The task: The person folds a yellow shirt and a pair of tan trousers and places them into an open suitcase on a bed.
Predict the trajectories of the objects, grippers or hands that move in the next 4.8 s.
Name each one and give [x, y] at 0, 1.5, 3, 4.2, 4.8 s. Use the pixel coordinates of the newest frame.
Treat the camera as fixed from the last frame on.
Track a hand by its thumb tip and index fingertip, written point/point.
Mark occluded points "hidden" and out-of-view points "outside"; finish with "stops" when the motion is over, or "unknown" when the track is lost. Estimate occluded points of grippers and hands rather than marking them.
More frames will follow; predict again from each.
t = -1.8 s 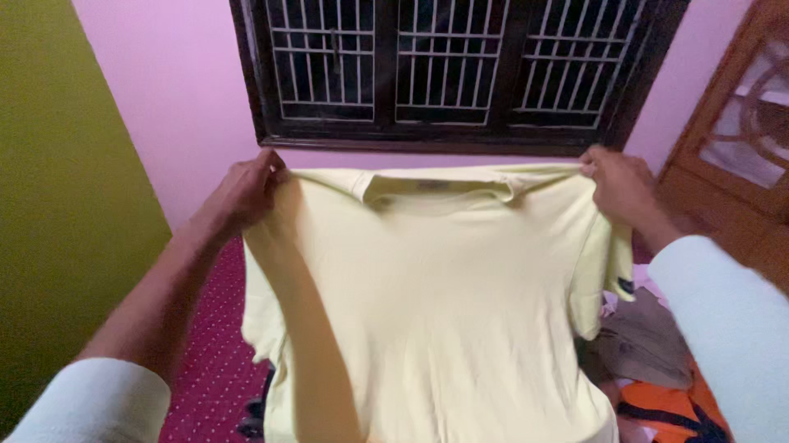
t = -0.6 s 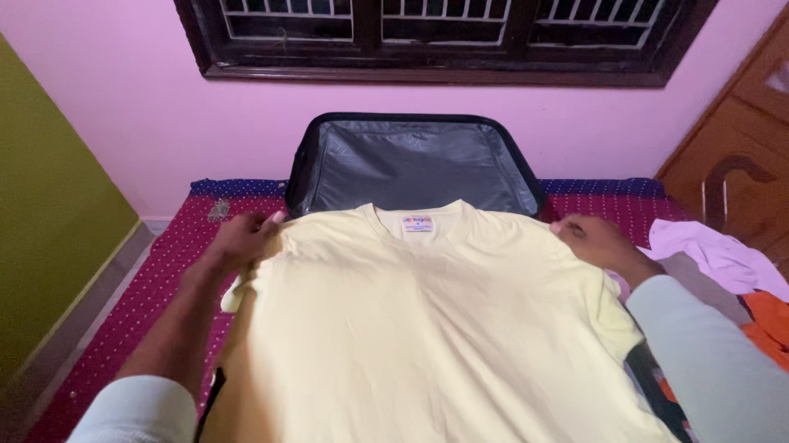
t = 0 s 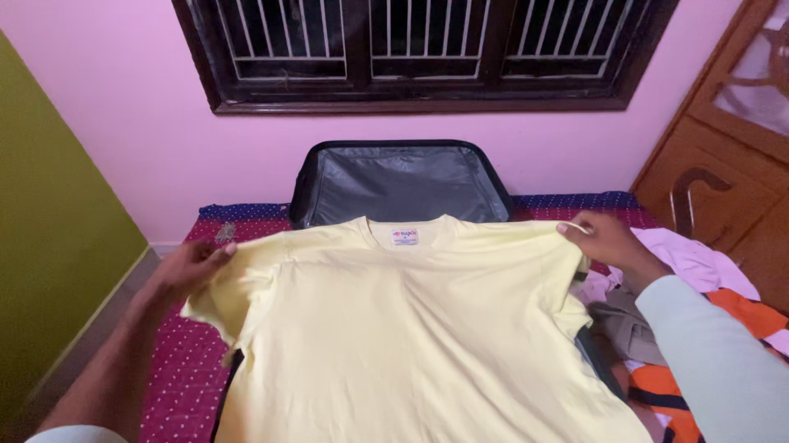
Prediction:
yellow T-shirt: [413, 345] [421, 418] outside outside [449, 372]
left hand: [230, 249]/[224, 264] [417, 336]/[400, 303] [410, 363]/[402, 320] [397, 305]/[398, 285] [403, 244]/[424, 221]
right hand: [560, 230]/[568, 233] [450, 365]/[445, 298] [434, 407]/[427, 361] [512, 399]/[511, 379] [560, 411]/[549, 376]

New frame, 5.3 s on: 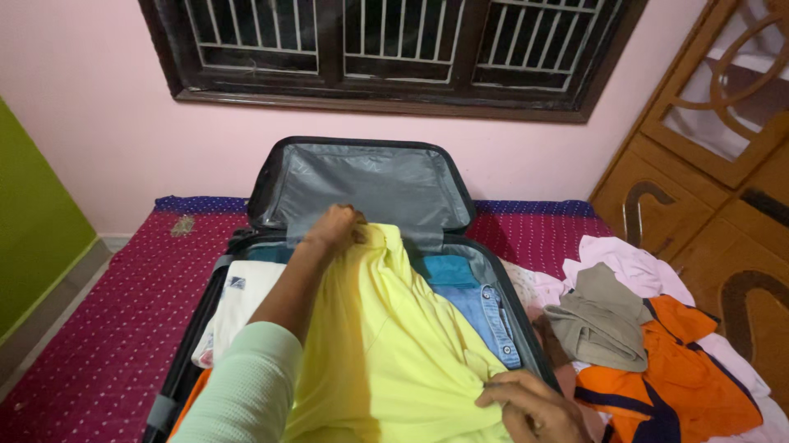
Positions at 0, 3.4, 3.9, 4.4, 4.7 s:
yellow T-shirt: [382, 363] [286, 403] [353, 334] [366, 312] [359, 302]

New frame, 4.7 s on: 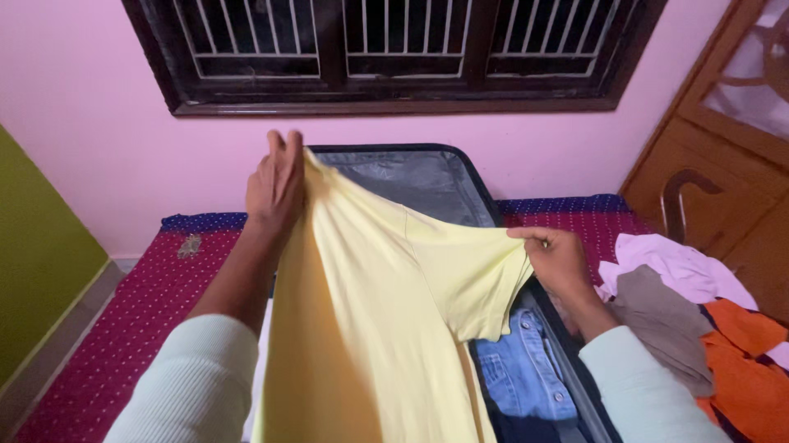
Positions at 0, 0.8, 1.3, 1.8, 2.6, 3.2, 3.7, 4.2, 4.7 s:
yellow T-shirt: [370, 332] [380, 356] [381, 391] [374, 407] outside outside outside outside outside
left hand: [290, 178]/[292, 144] [369, 243]/[372, 234] [321, 253]/[352, 261] [328, 304]/[304, 274] outside outside outside outside outside
right hand: [529, 240]/[513, 232] [490, 247]/[491, 214] [378, 268]/[358, 219] [416, 356]/[398, 328] outside outside outside outside outside

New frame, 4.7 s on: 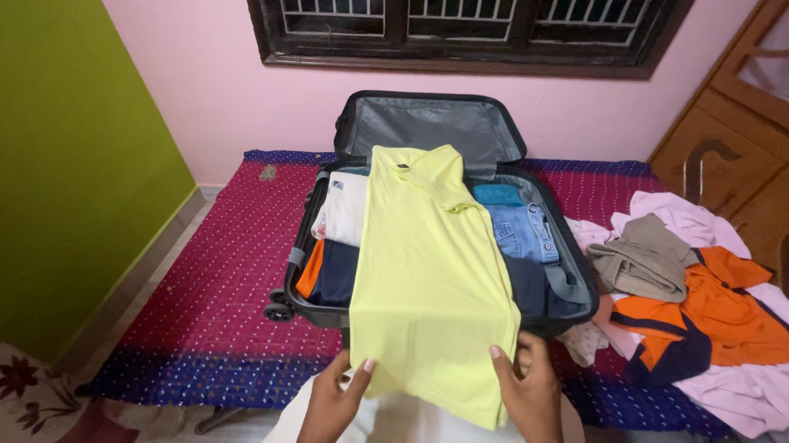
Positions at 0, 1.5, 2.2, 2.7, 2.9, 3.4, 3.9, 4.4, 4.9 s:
yellow T-shirt: [429, 273] [431, 277] [427, 245] [428, 242] [428, 243] [427, 241] [428, 231] stops
left hand: [369, 362]/[368, 357] [335, 353]/[354, 331] [361, 260]/[349, 260] [357, 298]/[356, 271] [361, 341]/[375, 282] [360, 316]/[368, 288] [351, 279]/[364, 269] [349, 277]/[353, 271] [369, 227]/[362, 234]
right hand: [493, 353]/[510, 338] [527, 355]/[523, 326] [499, 284]/[514, 295] [507, 314]/[511, 267] [502, 351]/[491, 281] [513, 322]/[490, 293] [524, 295]/[508, 280] [539, 281]/[525, 274] [502, 240]/[508, 229]

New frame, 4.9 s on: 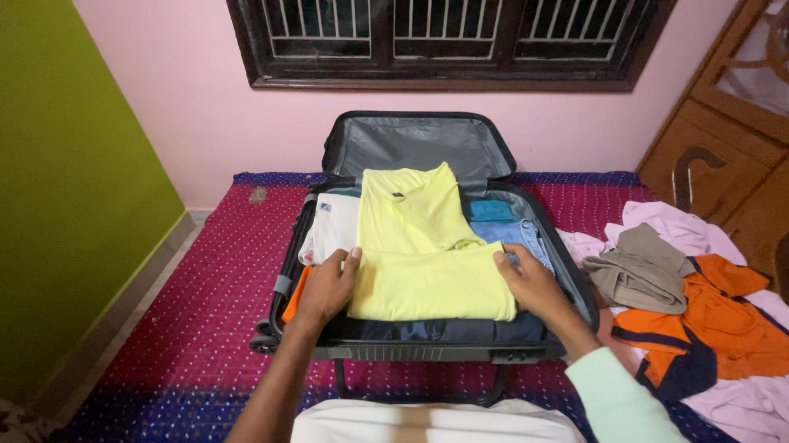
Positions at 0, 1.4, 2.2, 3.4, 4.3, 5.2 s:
left hand: [359, 251]/[353, 258] [353, 289]/[373, 263] [349, 273]/[365, 253] [361, 243]/[352, 240] [380, 299]/[379, 241] [361, 266]/[371, 244]
right hand: [497, 260]/[502, 248] [491, 294]/[476, 267] [506, 281]/[489, 253] [496, 242]/[511, 228] [465, 295]/[465, 255] [481, 276]/[481, 246]

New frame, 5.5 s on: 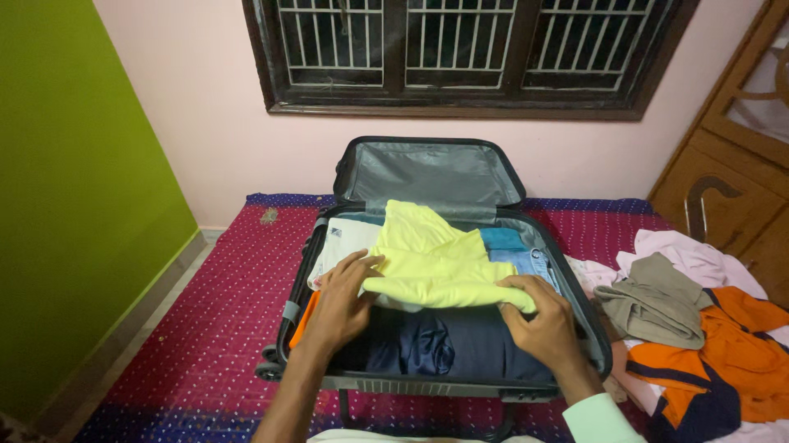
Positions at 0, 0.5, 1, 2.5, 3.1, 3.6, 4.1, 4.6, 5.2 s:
yellow T-shirt: [439, 263] [444, 301] [446, 302] [454, 255] [447, 256] [448, 257] [467, 239] [502, 264] [506, 262]
left hand: [369, 301]/[382, 269] [371, 346]/[390, 305] [366, 352]/[395, 305] [392, 229]/[382, 240] [395, 225]/[379, 235] [401, 228]/[383, 238] [417, 210]/[404, 217] [449, 250]/[436, 230] [471, 244]/[466, 224]
right hand: [505, 305]/[504, 285] [518, 363]/[508, 322] [539, 359]/[497, 314] [515, 250]/[518, 245] [498, 246]/[511, 247] [483, 256]/[491, 259] [505, 228]/[515, 219] [547, 256]/[564, 230] [545, 238]/[552, 217]

